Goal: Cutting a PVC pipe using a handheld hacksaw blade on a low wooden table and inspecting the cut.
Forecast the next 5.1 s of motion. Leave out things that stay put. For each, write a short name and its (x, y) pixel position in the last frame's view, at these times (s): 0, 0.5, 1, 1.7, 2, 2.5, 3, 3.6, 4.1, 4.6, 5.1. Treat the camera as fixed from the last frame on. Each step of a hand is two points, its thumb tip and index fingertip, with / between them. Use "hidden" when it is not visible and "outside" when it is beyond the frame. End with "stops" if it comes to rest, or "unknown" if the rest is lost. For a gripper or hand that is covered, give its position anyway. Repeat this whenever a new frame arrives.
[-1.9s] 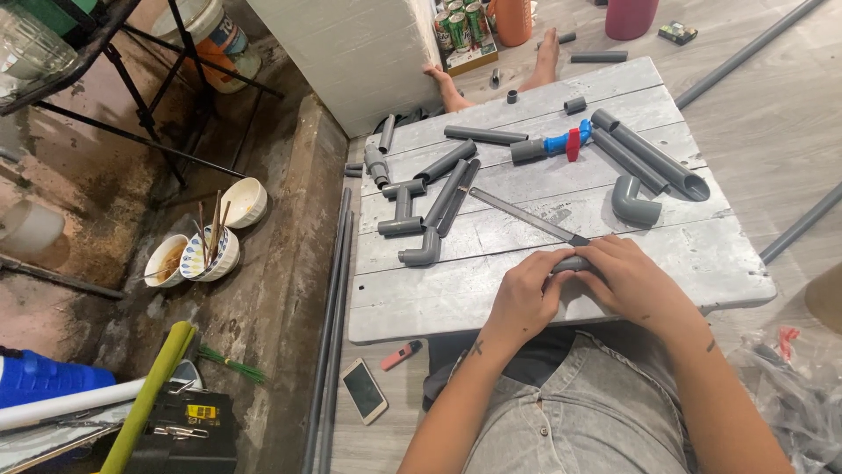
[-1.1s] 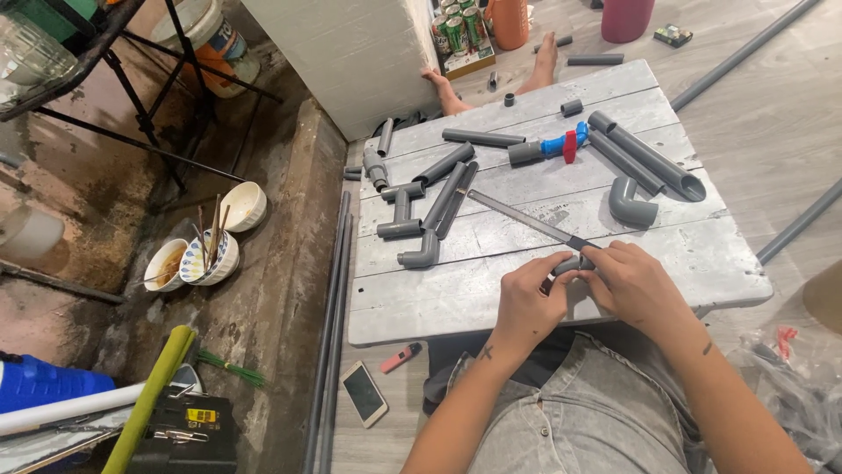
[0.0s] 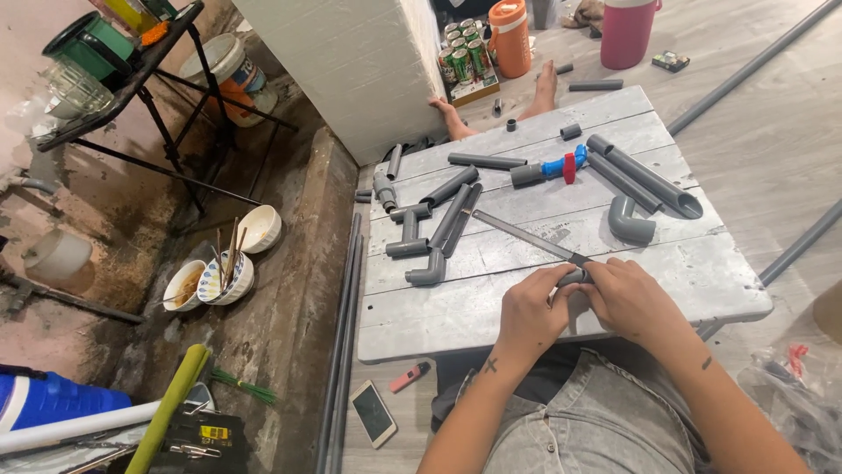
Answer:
left hand: (576, 282)/(572, 267) (578, 280)/(574, 264) (576, 281)/(578, 265) (576, 278)/(575, 265) (573, 279)/(572, 267) (570, 283)/(573, 268) (580, 289)/(578, 284) (578, 301)/(580, 267) (576, 292)/(581, 281) (576, 291)/(575, 277) (582, 297)/(578, 290)
right hand: (581, 284)/(588, 271) (576, 281)/(582, 262) (579, 285)/(585, 271) (581, 285)/(589, 276) (577, 286)/(582, 272) (576, 286)/(571, 258) (579, 286)/(585, 277) (584, 287)/(596, 286) (583, 278)/(591, 277) (564, 280)/(559, 258) (568, 279)/(563, 264)

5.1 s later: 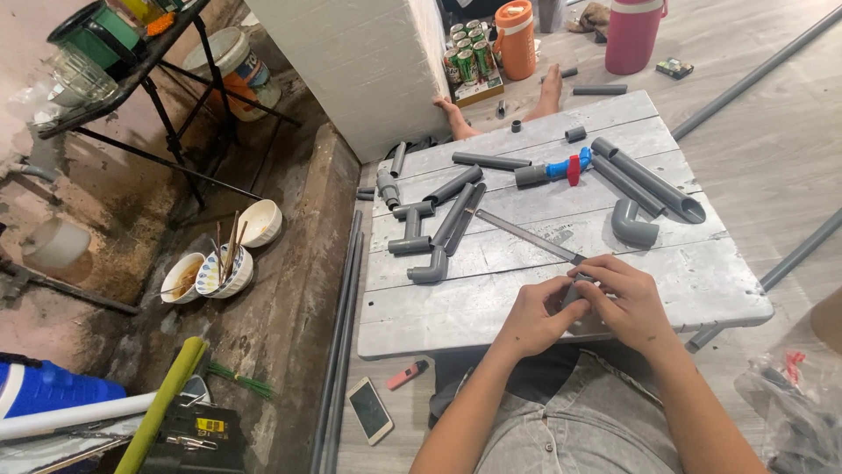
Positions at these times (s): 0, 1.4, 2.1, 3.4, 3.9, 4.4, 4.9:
small gray PVC pipe fitting: (578, 283) (582, 281) (588, 280) (593, 269) (587, 274) (589, 267) (592, 264)
right hand: (575, 282)/(570, 268) (593, 264)/(578, 265) (605, 262)/(574, 268) (598, 267)/(591, 257) (588, 269)/(583, 258) (581, 272)/(582, 258) (603, 263)/(591, 255)

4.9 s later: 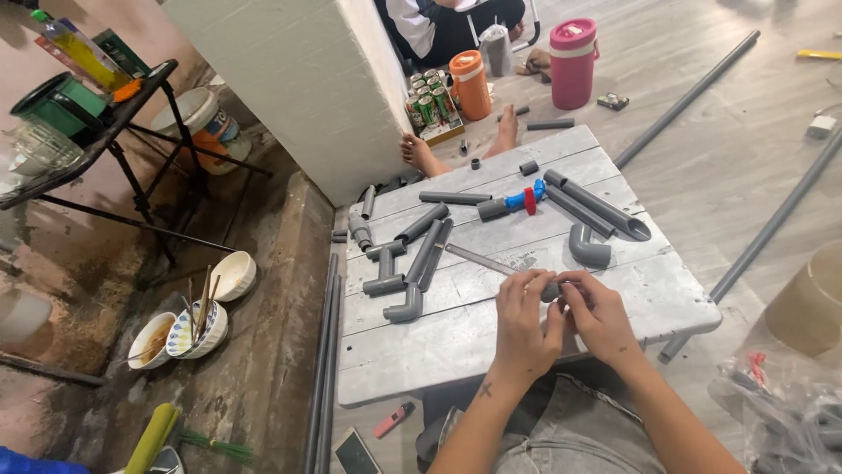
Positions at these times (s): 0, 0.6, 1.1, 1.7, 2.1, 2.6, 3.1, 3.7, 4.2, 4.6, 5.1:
small gray PVC pipe fitting: (553, 291) (547, 291) (549, 293) (551, 296) (558, 299) (557, 298) (558, 297) (559, 304) stops
left hand: (556, 302)/(559, 271) (548, 298)/(545, 285) (553, 296)/(546, 293) (558, 298)/(550, 294) (565, 301)/(555, 295) (569, 303)/(556, 290) (565, 303)/(560, 285) (571, 312)/(565, 295) (573, 311)/(570, 305) stops
right hand: (564, 288)/(554, 282) (561, 283)/(552, 279) (553, 279)/(557, 300) (561, 278)/(556, 288) (567, 279)/(550, 292) (569, 287)/(555, 286) (566, 285)/(559, 282) (564, 289)/(564, 276) (569, 288)/(562, 285) stops

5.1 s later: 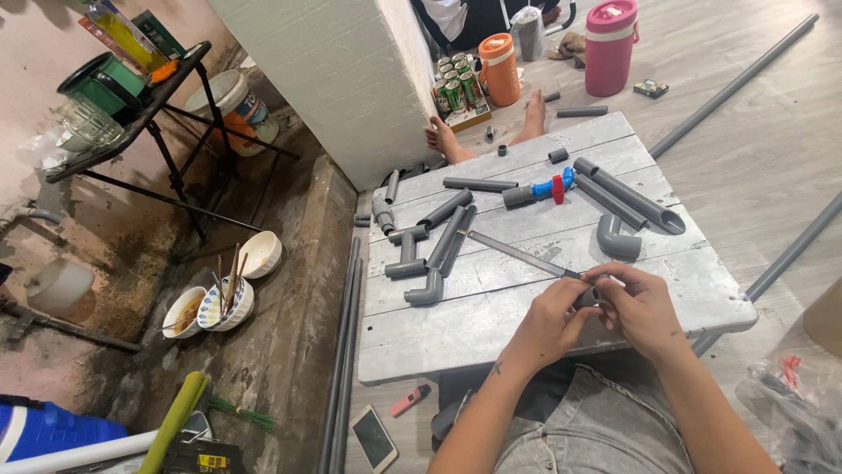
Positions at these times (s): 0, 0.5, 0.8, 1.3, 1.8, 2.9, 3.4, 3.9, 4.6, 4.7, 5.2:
left hand: (601, 305)/(593, 294) (598, 311)/(587, 271) (598, 315)/(590, 280) (594, 306)/(587, 282) (593, 313)/(586, 282) (599, 316)/(587, 278) (592, 314)/(587, 276) (598, 308)/(585, 275) (600, 306)/(583, 277) stops
right hand: (602, 280)/(589, 277) (594, 281)/(584, 262) (588, 282)/(576, 261) (577, 301)/(575, 262) (572, 305)/(571, 271) (582, 293)/(578, 269) (586, 294)/(581, 274) stops

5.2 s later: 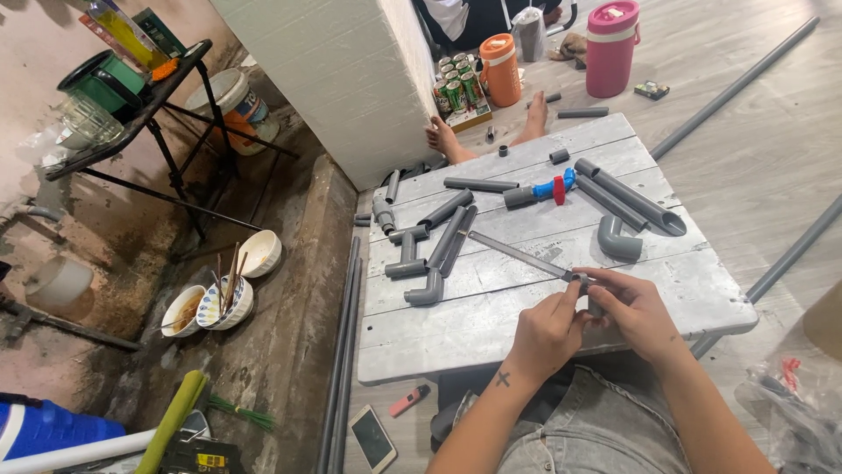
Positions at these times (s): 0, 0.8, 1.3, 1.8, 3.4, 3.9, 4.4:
left hand: (594, 308)/(580, 280) (592, 304)/(573, 270) (584, 298)/(580, 271) (582, 303)/(576, 286) (586, 454)/(581, 468) unknown
right hand: (590, 294)/(580, 273) (596, 287)/(580, 277) (598, 285)/(573, 306) (589, 288)/(574, 312) (604, 282)/(585, 286) (602, 282)/(578, 291) (593, 280)/(572, 288)

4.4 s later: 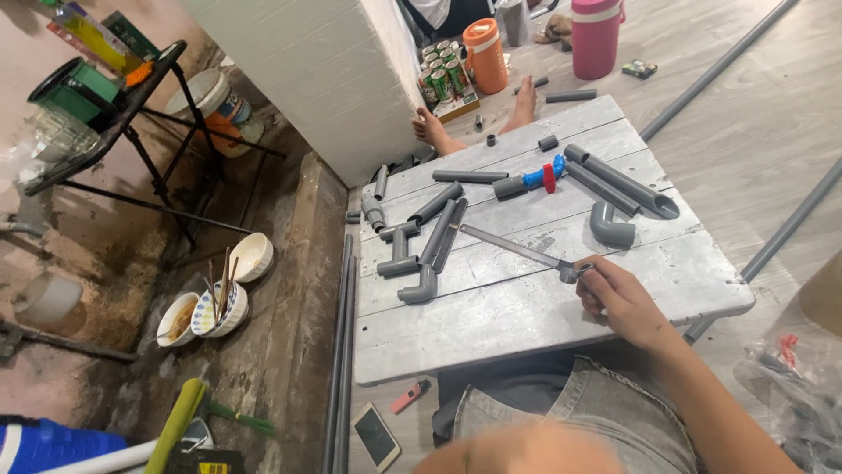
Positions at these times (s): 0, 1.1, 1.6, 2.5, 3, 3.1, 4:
small gray PVC pipe fitting: (576, 273) (506, 189) (513, 191) (513, 197) (511, 208) (511, 207) (512, 194)
left hand: outside (500, 197)/(489, 183) (510, 200)/(492, 188) (506, 199)/(504, 186) (505, 206)/(510, 195) (504, 204)/(511, 193) (503, 194)/(498, 182)
right hand: (587, 269)/(567, 278) (510, 198)/(508, 184) (516, 205)/(516, 190) (510, 209)/(517, 212) (503, 214)/(516, 226) (504, 219)/(520, 230) (508, 200)/(523, 214)

